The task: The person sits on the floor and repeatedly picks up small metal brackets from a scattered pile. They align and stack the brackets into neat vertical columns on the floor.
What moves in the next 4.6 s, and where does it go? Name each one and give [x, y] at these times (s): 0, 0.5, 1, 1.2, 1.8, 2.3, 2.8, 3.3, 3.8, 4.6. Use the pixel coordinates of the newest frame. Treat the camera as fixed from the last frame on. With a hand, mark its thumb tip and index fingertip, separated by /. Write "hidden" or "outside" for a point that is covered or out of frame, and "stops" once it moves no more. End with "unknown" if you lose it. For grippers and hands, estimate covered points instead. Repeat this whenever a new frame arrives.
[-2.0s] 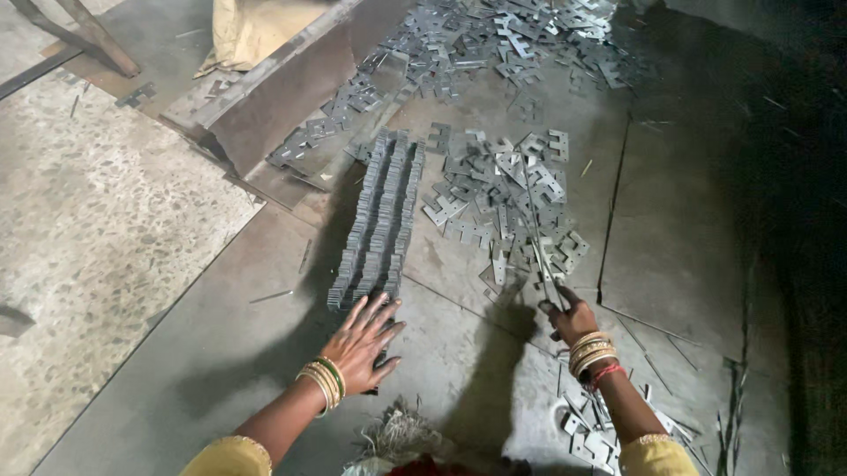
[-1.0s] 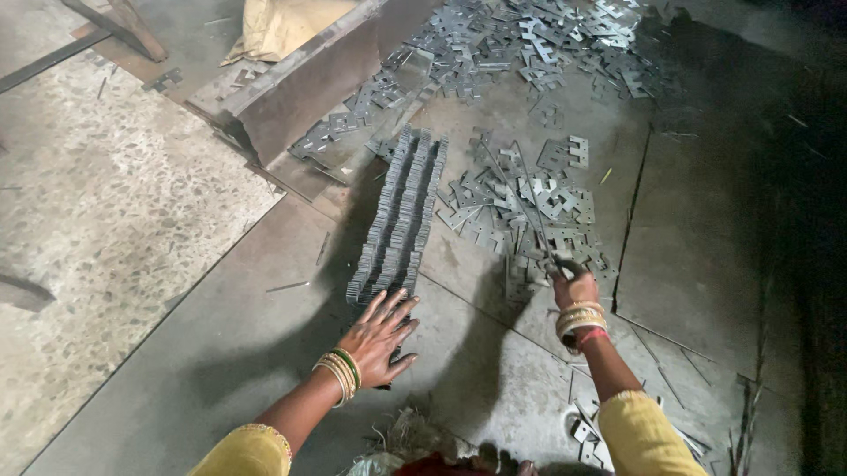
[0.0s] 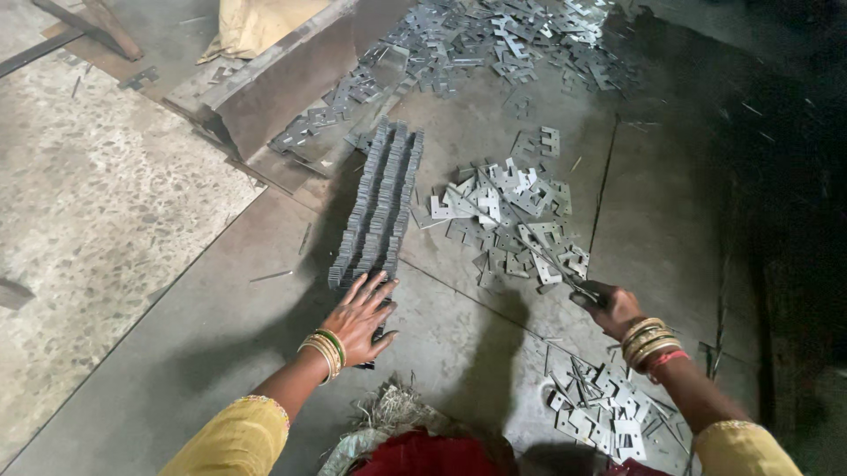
pair of thin metal rods: [516, 238] [515, 246] [599, 283] [611, 243] [518, 105] [556, 167] [577, 184] [537, 262] [589, 278] [572, 366]
frayed woven sack: [384, 423] [384, 423] [384, 423] [384, 423] [384, 423] [384, 423] [384, 423] [384, 423] [384, 423] [406, 425]
left hand: [394, 337]/[391, 303] [395, 336]/[392, 302] [399, 331]/[394, 299] [398, 331]/[394, 298] [375, 337]/[395, 303] [399, 333]/[396, 299] [403, 333]/[398, 299] [406, 327]/[405, 296] [422, 364]/[436, 308] [389, 441]/[414, 406]
right hand: [577, 301]/[576, 286] [569, 306]/[568, 288] [659, 327]/[655, 305] [626, 273]/[634, 258] [539, 156]/[546, 151] [568, 215]/[572, 212] [572, 227]/[582, 229] [524, 331]/[542, 319] [578, 331]/[597, 325] [575, 453]/[587, 423]

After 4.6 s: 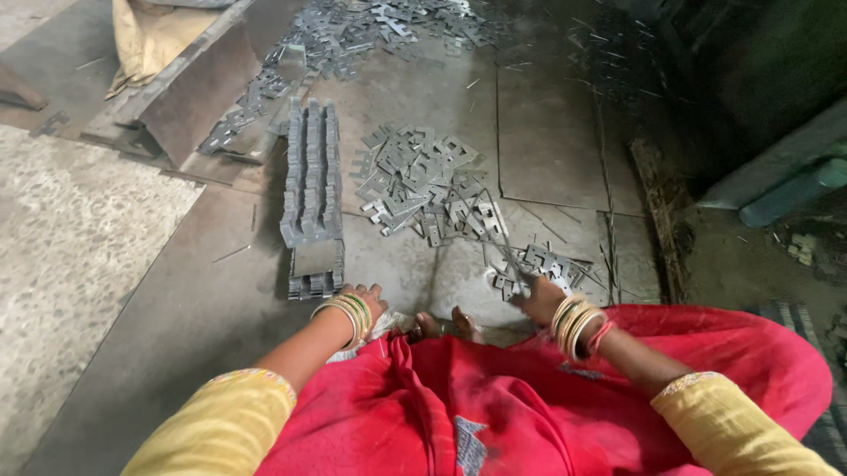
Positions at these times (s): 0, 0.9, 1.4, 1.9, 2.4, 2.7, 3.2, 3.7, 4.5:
pair of thin metal rods: [492, 241] [590, 170] [571, 166] [461, 119] [447, 142] [471, 183] [548, 171] [570, 185] [570, 185]
frayed woven sack: [377, 331] [354, 345] [359, 326] [364, 303] stops
left hand: [363, 340]/[377, 310] [400, 363]/[400, 354] [427, 318]/[429, 308] [503, 311]/[501, 295] [484, 299]/[484, 288] [484, 273]/[474, 269] [473, 276]/[465, 274] [466, 285]/[464, 283] [421, 248]/[441, 259]
right hand: [510, 299]/[517, 279] [670, 236]/[669, 172] [632, 201]/[647, 182] [497, 173]/[498, 154] [469, 197]/[474, 184] [497, 254]/[504, 234] [559, 244]/[574, 225] [515, 228]/[527, 217] [496, 239]/[483, 234]

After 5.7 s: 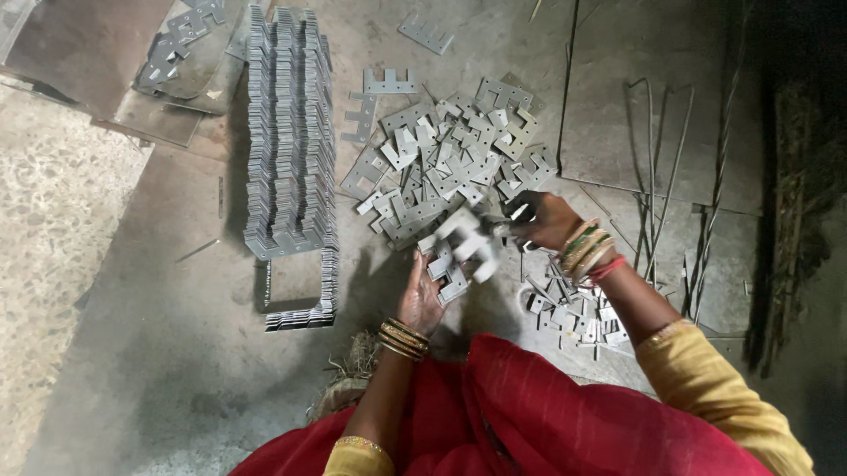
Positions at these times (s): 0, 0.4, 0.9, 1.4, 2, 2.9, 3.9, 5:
small bunch of E-shaped metal brackets: [445, 272] [439, 273] [431, 268] [423, 271] [414, 271] [423, 283] [423, 281] [412, 284]
left hand: [416, 258]/[439, 247] [407, 253]/[437, 250] [397, 251]/[440, 245] [388, 250]/[427, 247] [373, 251]/[421, 249] [384, 252]/[434, 254] [384, 254]/[421, 254] [379, 258]/[413, 258]
right hand: [505, 231]/[511, 217] [537, 237]/[539, 217] [519, 240]/[515, 203] [480, 249]/[494, 210] [509, 279]/[512, 246] [508, 262]/[505, 249] [482, 261]/[457, 231] [471, 271]/[468, 252]

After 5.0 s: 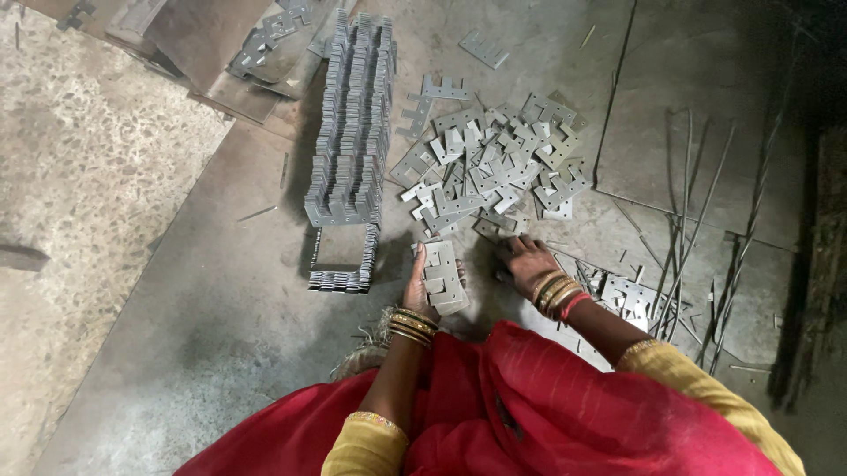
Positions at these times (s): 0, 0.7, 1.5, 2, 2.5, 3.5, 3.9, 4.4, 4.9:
left hand: [417, 248]/[447, 253] [419, 247]/[448, 254] [428, 249]/[461, 257] [442, 258]/[456, 261] [409, 245]/[457, 245] [419, 241]/[435, 238] [427, 239]/[458, 244] [439, 241]/[466, 247] [452, 253]/[463, 252]
right hand: [499, 274]/[498, 257] [521, 275]/[559, 239] [505, 278]/[496, 257] [544, 181]/[537, 144] [527, 179]/[493, 166] [503, 252]/[486, 232] [513, 247]/[517, 213] [538, 214]/[509, 188] [517, 241]/[510, 214]

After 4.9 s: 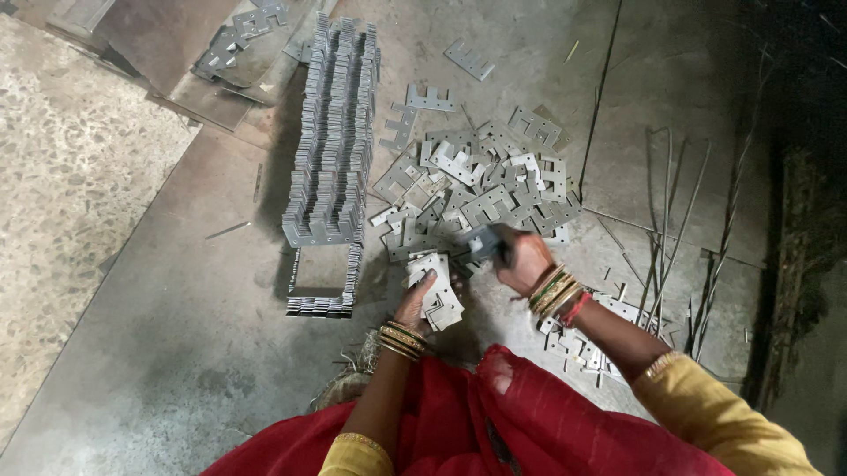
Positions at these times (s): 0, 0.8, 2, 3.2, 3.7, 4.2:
small bunch of E-shaped metal brackets: [435, 291] [438, 291] [430, 291] [415, 295] [411, 292] [401, 299]
left hand: [431, 271]/[441, 268] [419, 267]/[441, 271] [415, 270]/[430, 267] [394, 274]/[422, 271] [397, 277]/[415, 277] [391, 283]/[410, 280]
right hand: [497, 260]/[490, 232] [511, 258]/[479, 246] [469, 245]/[496, 231] [508, 309]/[495, 281] [457, 275]/[458, 252] [471, 263]/[471, 238]

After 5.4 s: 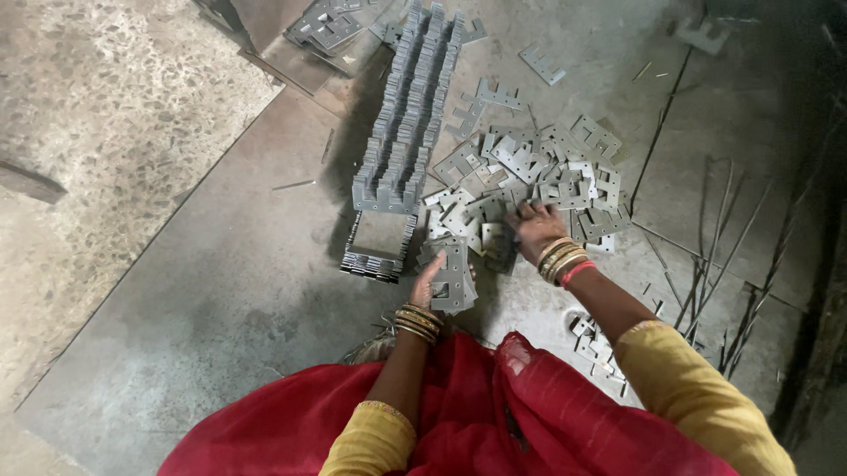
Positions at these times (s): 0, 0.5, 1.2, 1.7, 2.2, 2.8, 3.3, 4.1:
right hand: [520, 223]/[510, 210] [513, 244]/[503, 222] [527, 237]/[506, 201] [526, 236]/[520, 213] [492, 207]/[486, 189] [507, 235]/[486, 218] [523, 227]/[511, 209] [528, 211]/[518, 194]

